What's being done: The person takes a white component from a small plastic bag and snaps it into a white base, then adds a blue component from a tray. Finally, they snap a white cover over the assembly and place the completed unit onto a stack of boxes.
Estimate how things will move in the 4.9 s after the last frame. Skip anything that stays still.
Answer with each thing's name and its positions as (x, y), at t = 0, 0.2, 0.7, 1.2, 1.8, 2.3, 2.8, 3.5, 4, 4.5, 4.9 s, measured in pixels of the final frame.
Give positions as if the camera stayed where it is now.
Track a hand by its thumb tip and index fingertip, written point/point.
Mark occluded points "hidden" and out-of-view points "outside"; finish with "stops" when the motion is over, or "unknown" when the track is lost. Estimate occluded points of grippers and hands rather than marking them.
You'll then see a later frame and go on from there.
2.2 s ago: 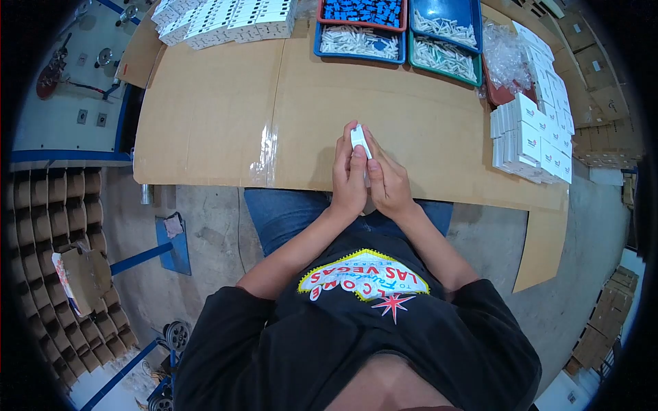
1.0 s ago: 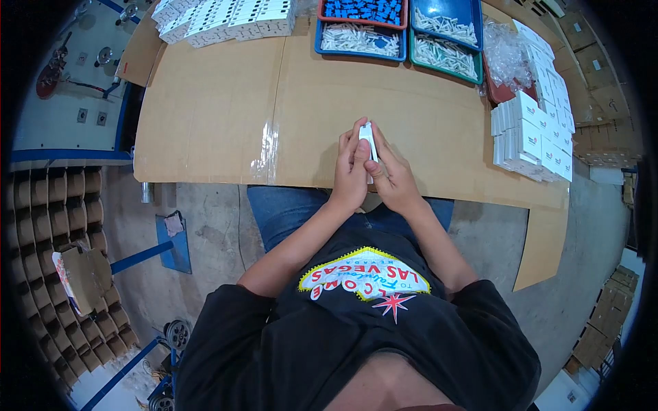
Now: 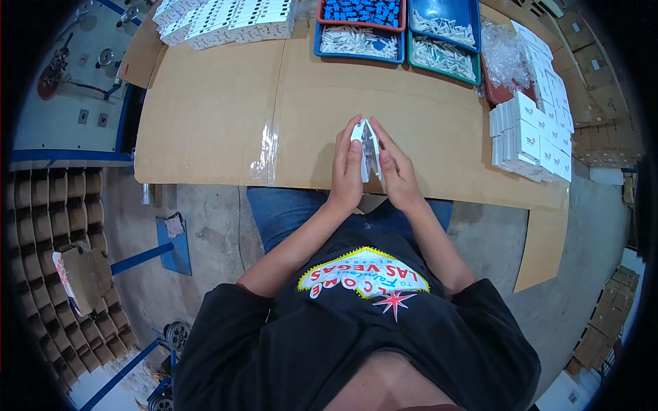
white square plastic base: (360, 147) (355, 144) (360, 144) (364, 145) (363, 150) (366, 163) (356, 163) (372, 154) (356, 149) (355, 144) (360, 148)
white square cover: (375, 148) (368, 142) (369, 145) (371, 141) (370, 147) (375, 159) (365, 163) (384, 158) (362, 137) (367, 142) (372, 149)
left hand: (354, 140)/(359, 119) (346, 136)/(352, 117) (360, 143)/(355, 118) (377, 163)/(359, 119) (365, 165)/(360, 128) (368, 180)/(365, 133) (359, 181)/(350, 126) (378, 179)/(363, 126) (333, 127)/(369, 131) (348, 130)/(373, 137) (355, 137)/(377, 139)
right hand: (380, 150)/(377, 123) (375, 153)/(379, 122) (368, 156)/(369, 124) (362, 145)/(360, 131) (373, 152)/(353, 150) (381, 161)/(361, 148) (382, 164)/(360, 134) (397, 149)/(381, 129) (376, 159)/(367, 136) (366, 166)/(371, 133) (363, 168)/(371, 129)

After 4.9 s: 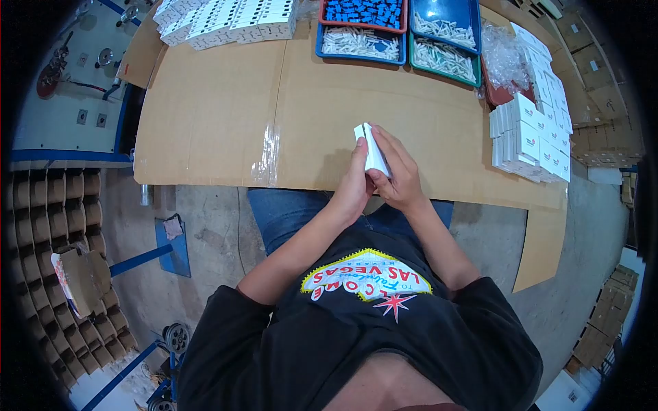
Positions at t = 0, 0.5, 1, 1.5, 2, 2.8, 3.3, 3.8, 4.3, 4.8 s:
white square plastic base: (364, 149) (362, 148) (359, 148) (377, 146) (383, 151) (381, 149) (379, 153) (380, 154) (356, 151) (356, 147)
white square cover: (376, 150) (372, 145) (369, 143) (386, 142) (390, 149) (389, 146) (387, 149) (388, 151) (361, 140) (368, 143)
left hand: (360, 138)/(380, 140) (357, 138)/(379, 143) (348, 133)/(366, 134) (388, 165)/(354, 115) (376, 148)/(371, 132) (396, 175)/(366, 121) (389, 177)/(364, 126) (389, 177)/(366, 127) (329, 131)/(371, 137) (348, 137)/(371, 138)
right hand: (367, 169)/(376, 130) (380, 160)/(372, 128) (413, 134)/(404, 153) (405, 130)/(384, 140) (389, 150)/(389, 121) (397, 141)/(387, 121) (394, 154)/(383, 129) (396, 153)/(382, 130) (379, 170)/(372, 135) (366, 174)/(371, 140)

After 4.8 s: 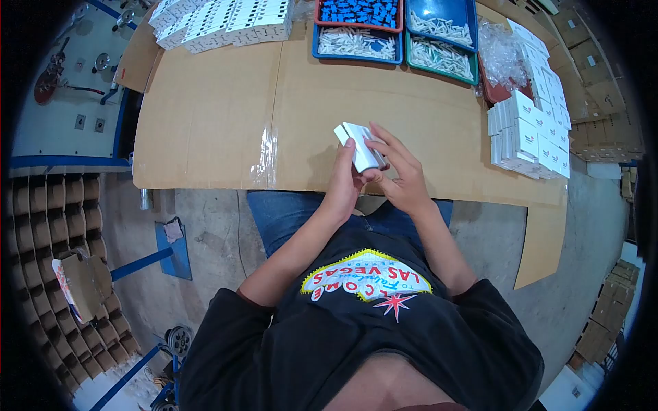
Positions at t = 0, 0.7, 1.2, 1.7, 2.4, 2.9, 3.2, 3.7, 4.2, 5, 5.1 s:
white square plastic base: (354, 148) (355, 154) (363, 153) (368, 151) (356, 151) (347, 148) (351, 147) (350, 148) (351, 150) (340, 138) (344, 140)
white square cover: (366, 144) (368, 151) (374, 149) (379, 152) (366, 148) (354, 145) (358, 144) (360, 147) (374, 144) (398, 148) (397, 144)
left hand: (346, 139)/(369, 138) (348, 148)/(370, 146) (358, 143)/(364, 131) (379, 176)/(347, 121) (347, 139)/(357, 139) (343, 140)/(363, 151) (352, 141)/(356, 139) (355, 146)/(363, 145) (343, 142)/(363, 147) (352, 154)/(314, 119) (354, 161)/(319, 122)
right hand: (365, 175)/(368, 141) (376, 172)/(370, 133) (388, 153)/(376, 130) (389, 150)/(380, 133) (368, 171)/(365, 138) (367, 170)/(362, 145) (362, 171)/(361, 144) (363, 176)/(363, 143) (383, 163)/(376, 139) (402, 142)/(396, 126) (403, 137)/(398, 120)

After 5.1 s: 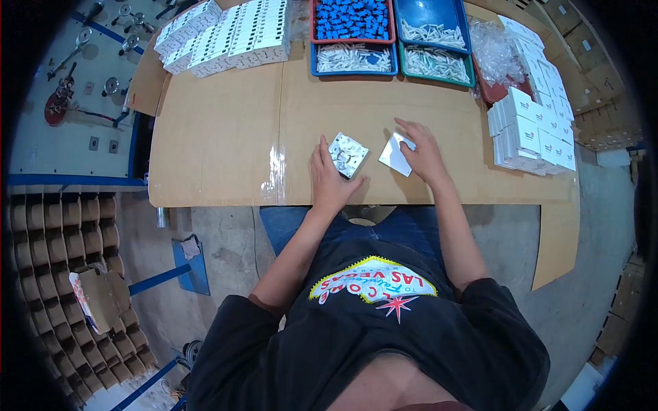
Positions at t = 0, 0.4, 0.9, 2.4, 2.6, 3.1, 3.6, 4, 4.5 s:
white square plastic base: (347, 154) (347, 147) (348, 139) stops
white square cover: (398, 154) (409, 150) (413, 138) stops
small clear plastic bag: hidden hidden hidden hidden hidden hidden hidden (520, 33) (509, 73)
left hand: (357, 173)/(321, 138) (360, 169)/(329, 138) (365, 160)/(329, 133) (363, 160)/(330, 127) (364, 158)/(328, 126) (366, 157)/(329, 125) (367, 157)/(329, 123) (369, 158)/(329, 125) (370, 150)/(348, 125)
right hand: (403, 146)/(397, 130) (405, 166)/(412, 150) (417, 149)/(420, 133) (413, 143)/(429, 127) (417, 143)/(432, 126) (507, 48)/(506, 47) (507, 37)/(509, 37) (522, 29)/(524, 30) (517, 79)/(515, 74)

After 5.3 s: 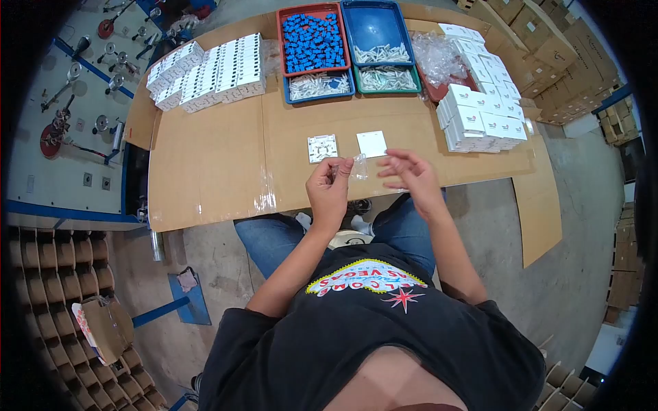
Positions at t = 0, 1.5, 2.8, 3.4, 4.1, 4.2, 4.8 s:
small clear plastic bag: (358, 166) (348, 170) (342, 169) (347, 170) (352, 175) stops
left hand: (348, 161)/(349, 168) (352, 174)/(349, 173) (342, 163)/(345, 160) (344, 168)/(344, 166) (340, 168)/(348, 171) (340, 169)/(348, 172) (364, 186)/(360, 156)
right hand: (390, 163)/(387, 154) (356, 178)/(358, 173) (359, 172)/(362, 167) (358, 175)/(353, 170) (363, 175)/(358, 179) stops

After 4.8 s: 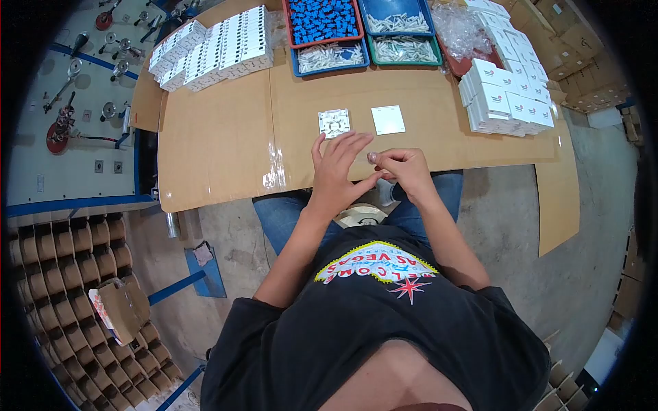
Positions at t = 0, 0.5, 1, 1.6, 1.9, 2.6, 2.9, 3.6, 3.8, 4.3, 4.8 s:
small clear plastic bag: (368, 158) (356, 151) (315, 135) (321, 132) stops
small white plastic component: hidden hidden hidden hidden hidden (393, 27) (394, 28) (327, 117) (321, 118) (318, 118) hidden
left hand: (375, 171)/(371, 139) (361, 157)/(356, 142) (323, 131)/(315, 127) (327, 131)/(315, 126) stops
right hand: (373, 158)/(372, 163) (386, 144)/(379, 148) (399, 111)/(395, 110) (408, 25)/(412, 30) (389, 16)/(393, 21) (397, 29)/(393, 29) (398, 32)/(396, 31) (328, 117)/(328, 113) (323, 120)/(322, 113) (320, 117)/(321, 115) (316, 115)/(317, 117)

